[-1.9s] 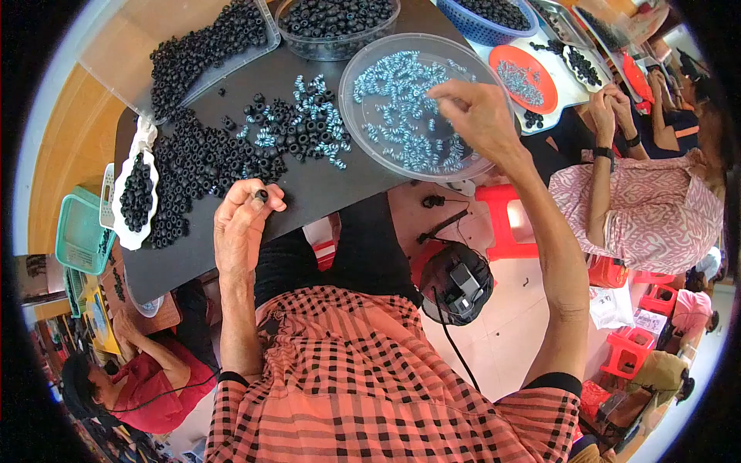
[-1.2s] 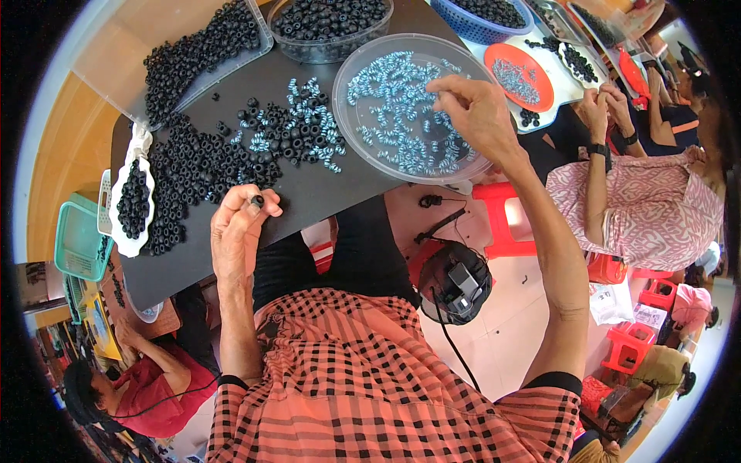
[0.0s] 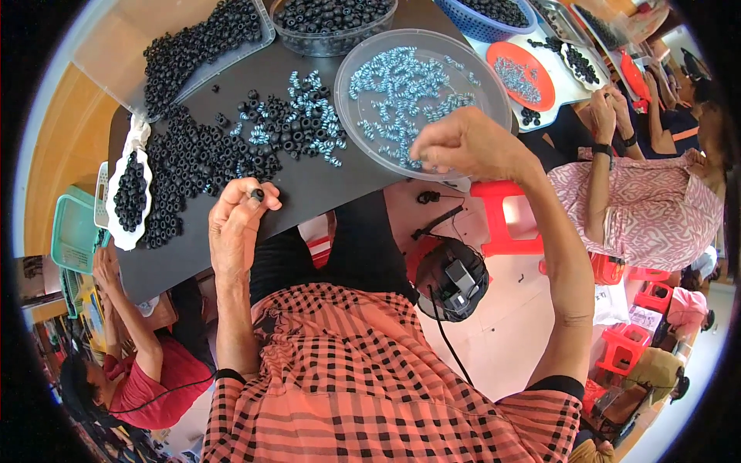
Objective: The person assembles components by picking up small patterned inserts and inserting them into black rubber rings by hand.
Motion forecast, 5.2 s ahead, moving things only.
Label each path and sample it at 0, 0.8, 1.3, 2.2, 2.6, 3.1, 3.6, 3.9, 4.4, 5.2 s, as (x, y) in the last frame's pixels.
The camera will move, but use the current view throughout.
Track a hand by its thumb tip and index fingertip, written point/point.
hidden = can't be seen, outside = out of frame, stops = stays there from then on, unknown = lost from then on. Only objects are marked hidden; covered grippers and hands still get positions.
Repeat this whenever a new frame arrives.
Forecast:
black rubber ring: (257, 196) (257, 197) (259, 198) (261, 200) (271, 202) (297, 218) (305, 219) (306, 217) (310, 225) (309, 224)
small blue coiled insert: hidden hidden hidden hidden (408, 100) (256, 96) hidden hidden hidden hidden
left hand: (252, 198)/(260, 193) (254, 199)/(262, 192) (256, 201)/(263, 192) (258, 204)/(264, 197) (269, 209)/(271, 197) (295, 226)/(299, 218) (301, 227)/(307, 216) (306, 228)/(307, 222) (312, 235)/(307, 221) (308, 234)/(305, 221)
right hand: (430, 156)/(420, 161) (446, 108)/(436, 108) (459, 97)/(450, 99) (464, 148)/(455, 139) (415, 108)/(407, 98) (286, 64)/(281, 51) (305, 92)/(301, 86) (287, 80)/(284, 68) (284, 61)/(293, 48) (294, 85)/(295, 83)

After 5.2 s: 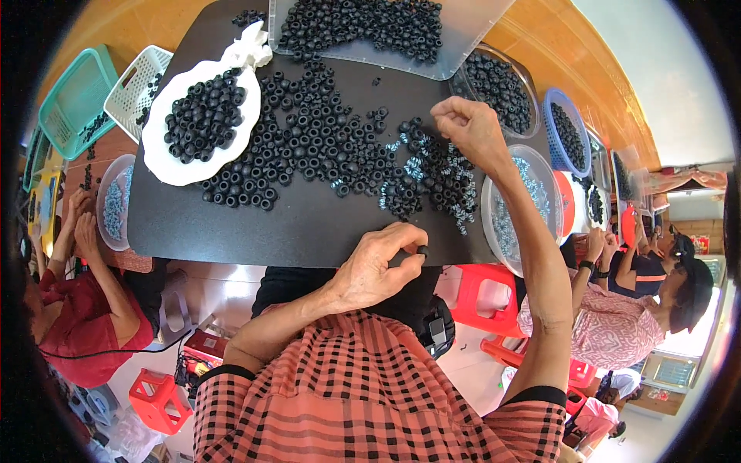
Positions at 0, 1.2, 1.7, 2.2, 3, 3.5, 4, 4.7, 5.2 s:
black rubber ring: (423, 251) (419, 248) (419, 244) (416, 245) (399, 210) (398, 210) (374, 211) (379, 220) (371, 217)
small blue coiled insert: hidden hidden hidden hidden (418, 186) (404, 211) hidden hidden hidden
small black plug: hidden hidden hidden hidden hidden hidden hidden (352, 104) (368, 126)
left hand: (417, 259)/(420, 247) (412, 256)/(416, 246) (411, 252)/(419, 245) (409, 253)/(417, 245) (389, 212)/(401, 203) (387, 210)/(401, 204) (365, 217)/(377, 205) (372, 227)/(382, 219) (364, 224)/(375, 213)
right hand: (443, 119)/(439, 115) (433, 132)/(429, 124) (437, 131)/(438, 127) (432, 128)/(431, 120) (423, 186)/(419, 179) (406, 213)/(406, 206) (418, 201)/(412, 195) (363, 106)/(355, 94) (377, 133)/(376, 126)

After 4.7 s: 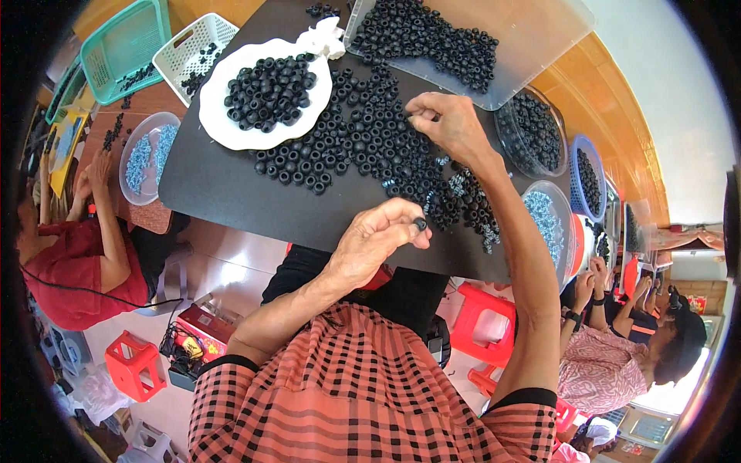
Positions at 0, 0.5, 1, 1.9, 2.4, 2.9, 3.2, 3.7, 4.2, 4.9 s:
black rubber ring: (420, 223) (415, 219) (418, 211) (427, 213) (428, 214) (427, 214) (424, 215) (523, 140) hidden hidden
small black plug: (409, 115) (423, 138) (427, 214) hidden hidden hidden hidden hidden hidden hidden
left hand: (413, 229)/(423, 224) (407, 225)/(419, 216) (410, 212)/(421, 207) (420, 212)/(429, 207) (415, 214)/(429, 206) (418, 215)/(429, 210) (417, 214)/(428, 209) (516, 139)/(517, 140) (548, 135)/(543, 135) (463, 255)/(472, 256)
right hand: (419, 118)/(413, 106) (430, 145)/(429, 139) (436, 217)/(430, 206) (436, 221)/(441, 209) (423, 225)/(433, 193) (416, 223)/(428, 194) (422, 222)/(433, 199) (452, 243)/(471, 224) (440, 241)/(453, 229) (536, 276)/(536, 265)

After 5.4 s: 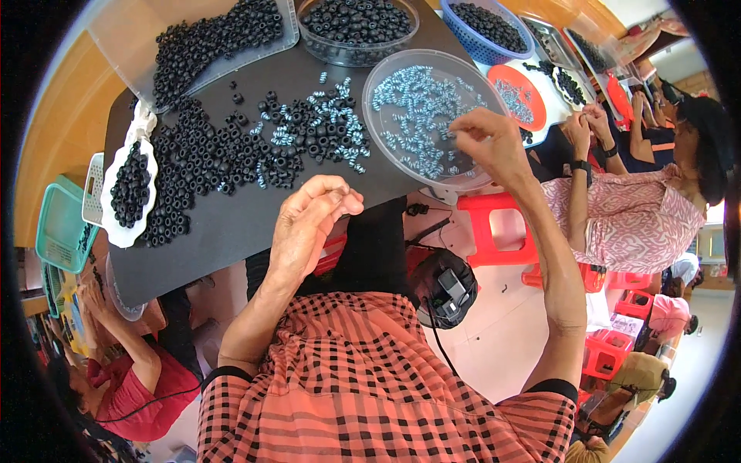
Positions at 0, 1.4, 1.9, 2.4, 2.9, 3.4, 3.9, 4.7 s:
black rubber ring: hidden hidden (262, 144) (279, 176) (277, 179) (280, 177) (283, 180) (272, 180)
small blue coiled insert: (452, 131) (282, 181) (294, 170) (288, 170) (284, 178) hidden hidden hidden
left hand: (333, 194)/(348, 189) (266, 109)/(270, 95) (260, 156)/(264, 137) (265, 183)/(279, 167) (275, 186)/(279, 176) (279, 184)/(283, 173) (275, 181)/(291, 173) (258, 180)/(276, 172)
right hand: (463, 137)/(458, 129) (288, 183)/(280, 176) (299, 176)/(292, 163) (298, 173)/(294, 160) (290, 183)/(285, 171) (290, 180)/(288, 173) (286, 178)/(281, 170) (282, 182)/(278, 172)

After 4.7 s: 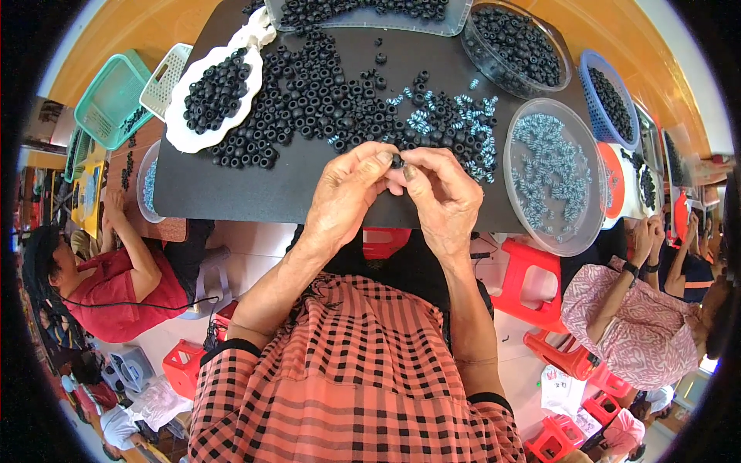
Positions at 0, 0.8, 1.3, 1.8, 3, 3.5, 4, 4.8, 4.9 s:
small black plug: hidden hidden hidden (419, 85) (398, 155) (399, 152) hidden hidden hidden
left hand: (381, 153)/(401, 154) (396, 171)/(411, 171) (384, 168)/(401, 162) (390, 171)/(407, 170) (387, 164)/(400, 157) (386, 163)/(399, 160) (383, 162)/(403, 151) (373, 155)/(395, 146) (372, 155)/(391, 147)
right hand: (408, 169)/(408, 156) (411, 169)/(411, 160) (450, 99)/(437, 85) (432, 87)/(420, 76) (406, 159)/(400, 150) (399, 163)/(398, 150) (397, 173)/(395, 143) (387, 163)/(391, 135) (391, 164)/(396, 139)

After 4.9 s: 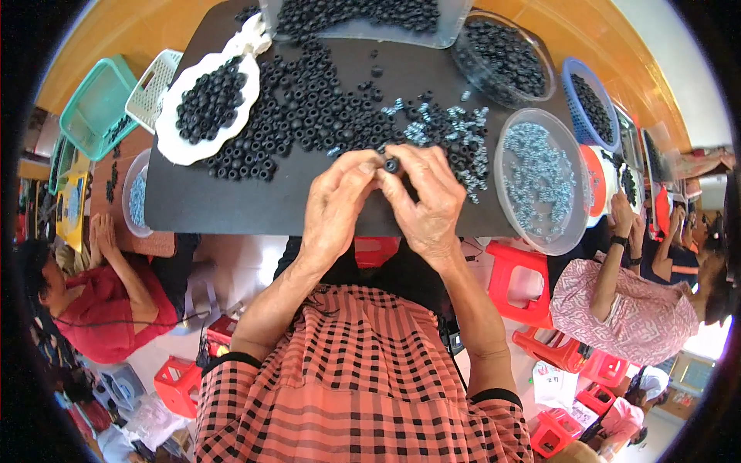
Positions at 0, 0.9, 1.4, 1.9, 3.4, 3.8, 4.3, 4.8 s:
left hand: (367, 168)/(385, 160) (377, 181)/(385, 181) (370, 176)/(378, 177) (369, 176)/(375, 178) (369, 179)/(377, 179) (373, 181)/(379, 180) stops
right hand: (385, 176)/(391, 151) (556, 104)/(553, 102) (548, 184)/(540, 181) (562, 195)/(559, 191) (547, 219)/(548, 210) (546, 200)/(546, 195) (537, 213)/(534, 200) (556, 203)/(553, 197)

